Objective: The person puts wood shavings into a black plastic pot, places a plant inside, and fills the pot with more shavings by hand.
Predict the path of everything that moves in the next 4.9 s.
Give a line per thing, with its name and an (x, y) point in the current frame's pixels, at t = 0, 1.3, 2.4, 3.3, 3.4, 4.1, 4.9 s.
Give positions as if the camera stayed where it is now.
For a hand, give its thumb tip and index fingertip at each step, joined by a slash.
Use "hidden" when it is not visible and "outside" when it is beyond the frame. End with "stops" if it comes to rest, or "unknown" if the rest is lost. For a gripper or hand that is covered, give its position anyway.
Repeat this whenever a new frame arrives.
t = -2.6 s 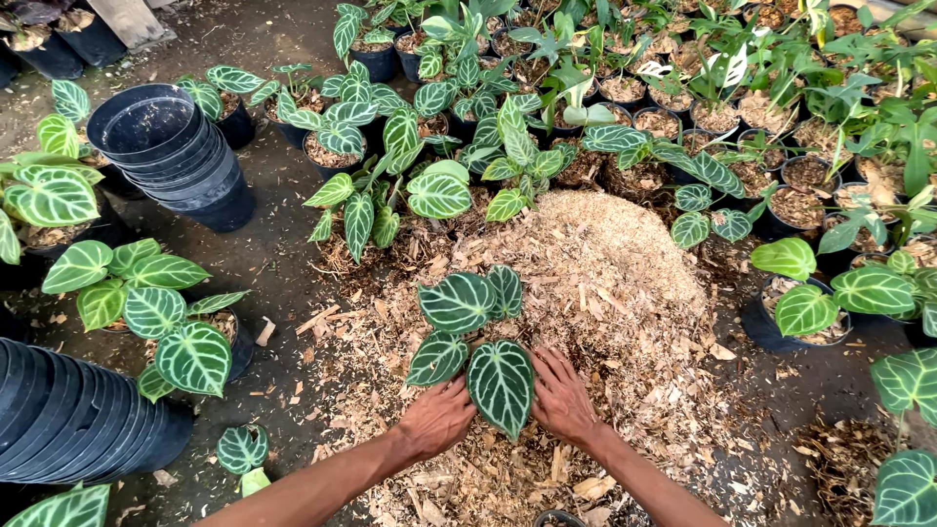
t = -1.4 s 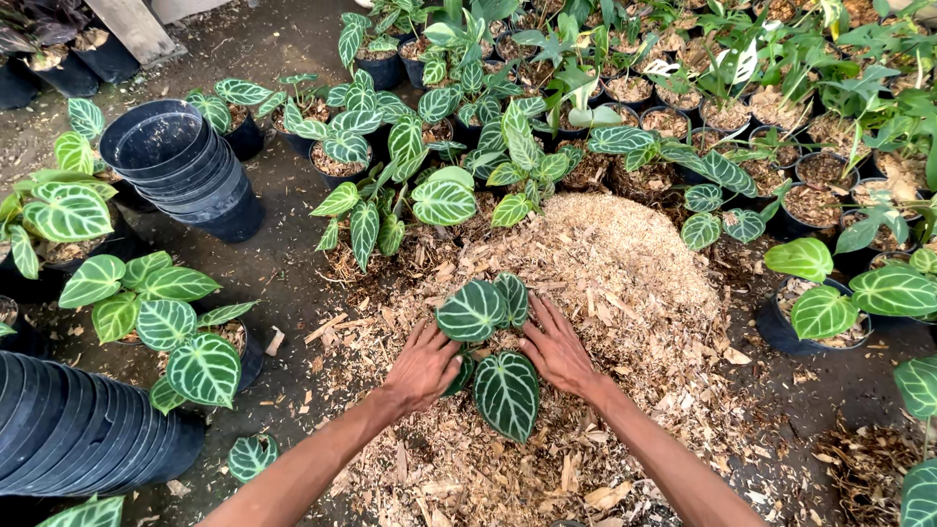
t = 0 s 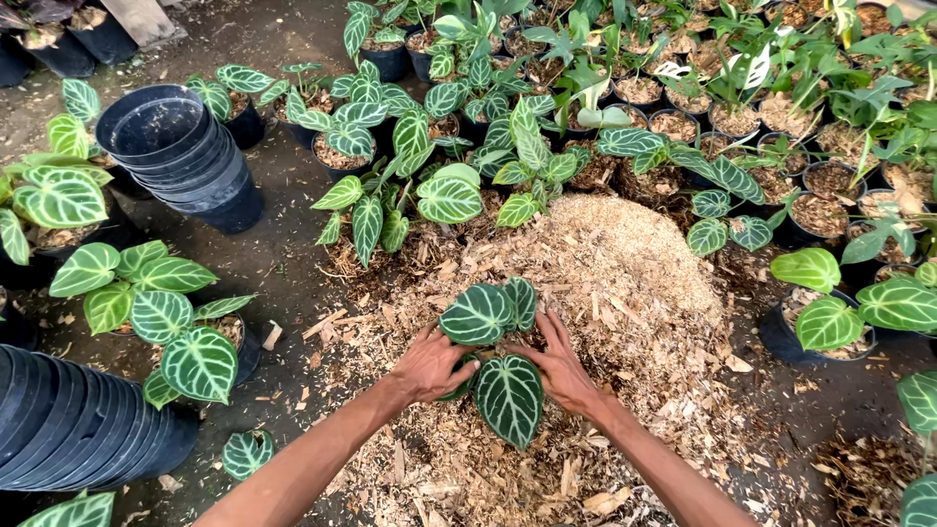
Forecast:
left hand: (478, 364)/(483, 347) (441, 342)/(446, 350) (475, 344)/(472, 334) (474, 349)/(458, 333) (476, 352)/(460, 335) (444, 404)/(455, 344) (438, 359)/(464, 331)
right hand: (514, 374)/(505, 348) (536, 315)/(526, 305) (549, 398)/(539, 384) (506, 410)/(492, 379) (496, 414)/(481, 383) (507, 409)/(498, 387) (512, 406)/(502, 376)

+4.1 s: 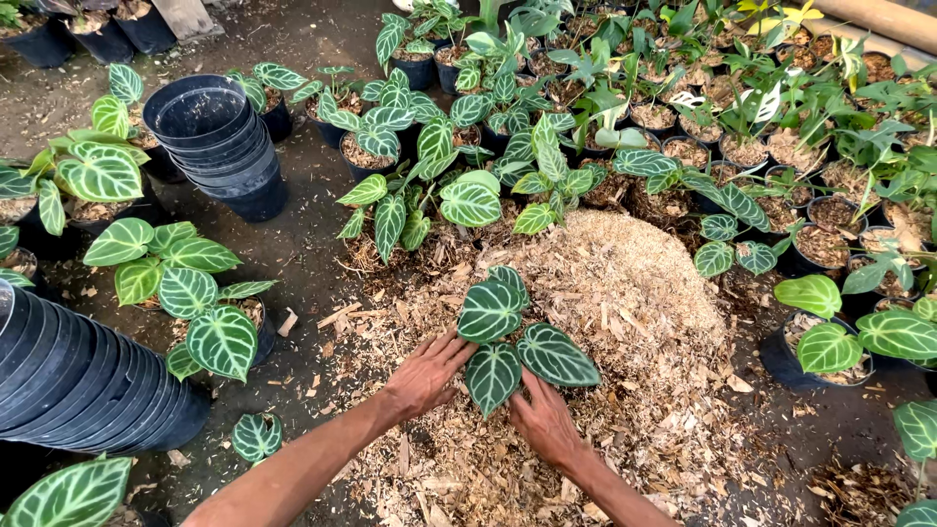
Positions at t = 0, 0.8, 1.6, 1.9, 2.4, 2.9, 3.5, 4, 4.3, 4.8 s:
left hand: (457, 396)/(472, 339) (454, 352)/(481, 327) (437, 352)/(475, 329) (439, 351)/(478, 326) (450, 354)/(478, 324) (447, 338)/(459, 346) (452, 343)/(463, 331) (426, 391)/(426, 377) (456, 359)/(451, 345) (463, 366)/(450, 347)
right hand: (516, 406)/(510, 384) (521, 405)/(514, 375) (522, 413)/(512, 396) (545, 403)/(546, 396) (528, 375)/(520, 341) (531, 367)/(522, 344) (540, 374)/(539, 360) (563, 323)/(553, 318) (560, 332)/(549, 326) (561, 379)/(563, 355)

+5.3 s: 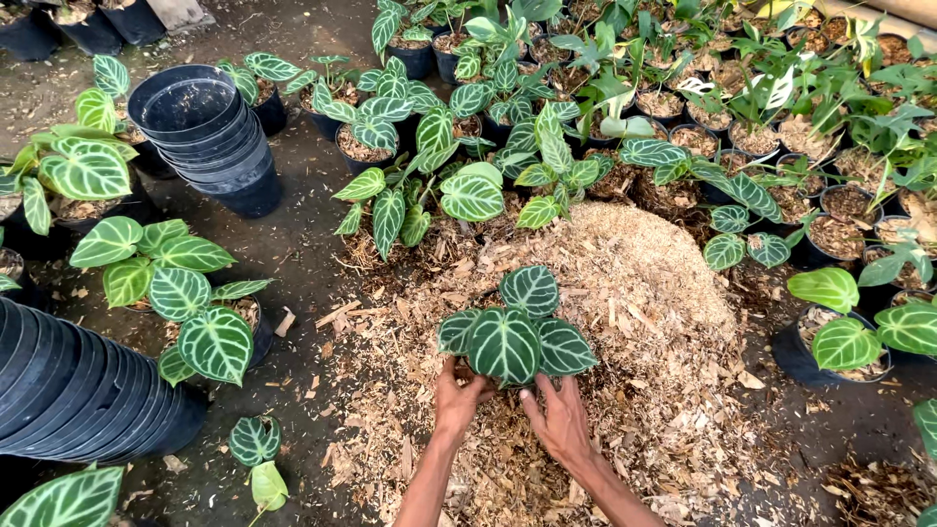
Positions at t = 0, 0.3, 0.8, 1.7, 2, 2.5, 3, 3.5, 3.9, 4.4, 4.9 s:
potted plant with dark white-veined leaves: (512, 337) (513, 339) (501, 312) (250, 189) (67, 231) outside hidden hidden hidden hidden hidden
left hand: (483, 380)/(454, 347) (481, 379)/(456, 352) (470, 356)/(438, 331) (292, 254)/(263, 241) (175, 301)/(140, 299) outside outside outside outside outside outside
right hand: (523, 395)/(533, 371) (543, 406)/(538, 376) (559, 349)/(559, 344) (408, 196)/(401, 186) (309, 208)/(301, 208) (92, 273)/(80, 257) outside outside outside outside outside

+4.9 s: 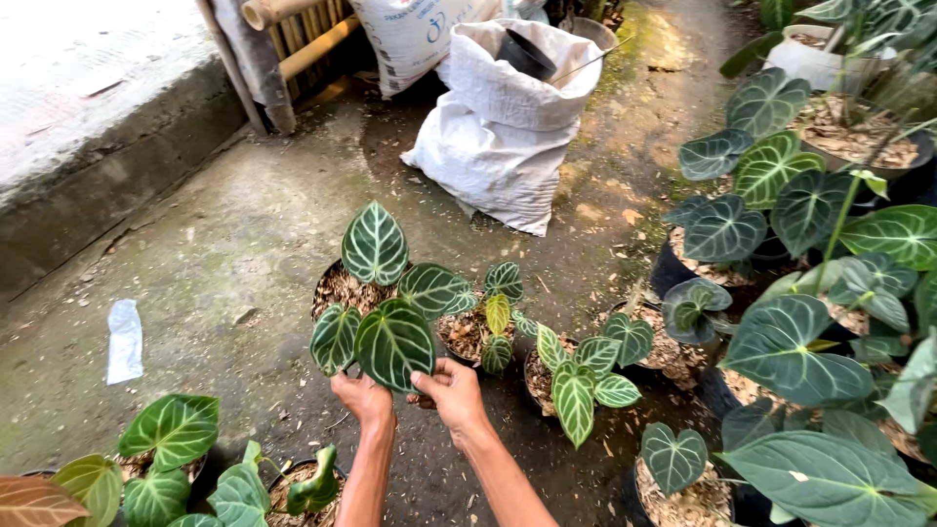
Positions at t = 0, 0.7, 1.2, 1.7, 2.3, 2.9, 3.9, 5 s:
potted plant with dark white-veined leaves: (384, 305) (370, 357) (393, 329) (381, 315) (381, 315) (381, 315) hidden hidden
left hand: (376, 351)/(353, 346) (385, 394)/(372, 391) (417, 362)/(395, 362) (419, 381)/(399, 387) (509, 306)/(505, 290) (794, 368)/(813, 366) outside outside
right hand: (414, 374)/(416, 371) (418, 401)/(422, 392) (445, 374)/(447, 369) (458, 374)/(457, 365) (573, 293)/(556, 293) (935, 416)/(864, 373) outside outside

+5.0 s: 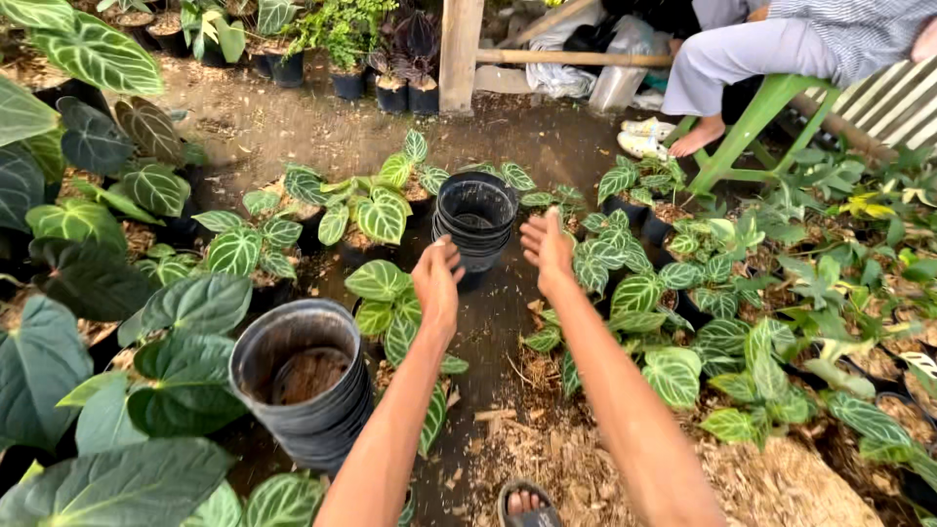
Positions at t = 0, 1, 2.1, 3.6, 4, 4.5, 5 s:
empty black plastic pot: (476, 206) (475, 226) (479, 227) (618, 314) (741, 410) (766, 496) outside
left hand: (437, 245)/(447, 238) (446, 235)/(432, 228) (443, 230)/(441, 218) (564, 303)/(559, 294) (679, 377)/(665, 367) (726, 486)/(717, 452) outside/(552, 467)
right hand: (555, 207)/(530, 218) (507, 233)/(515, 232) (518, 227)/(518, 220) (729, 319)/(676, 302) (892, 435)/(821, 399) (887, 510)/(832, 494) outside/(643, 521)

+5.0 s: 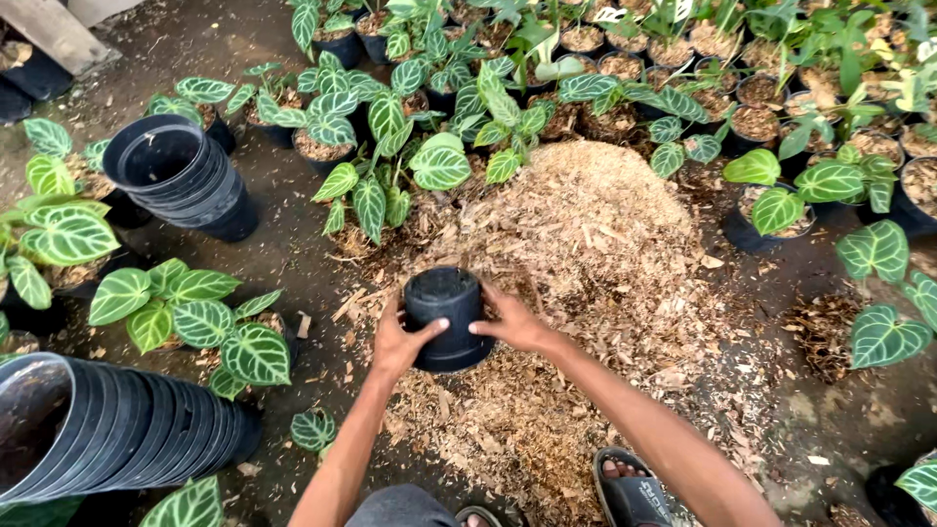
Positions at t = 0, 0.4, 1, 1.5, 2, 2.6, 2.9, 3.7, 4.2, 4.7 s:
empty black plastic pot: (447, 318) (423, 335) (417, 326) stops
pile of wood shavings: (564, 285) (564, 285) (564, 285) (605, 271) (633, 284) (597, 281) (606, 259) (637, 220) (613, 234) (614, 237)
left hand: (449, 324)/(401, 292) (431, 370)/(377, 316) (505, 398)/(472, 349) (559, 434)/(537, 380) (571, 404)/(542, 360) (542, 428)/(508, 380) (554, 386)/(516, 351) (522, 247)/(497, 223) (501, 271)/(472, 259) (535, 296)/(517, 300)
right hand: (465, 332)/(475, 270) (458, 357)/(448, 310) (551, 317)/(561, 287) (649, 428)/(663, 418) (656, 418)/(675, 410) (545, 483)/(558, 436) (571, 385)/(602, 358) (583, 288)/(627, 258) (641, 315)/(673, 311) (626, 322)/(640, 334)

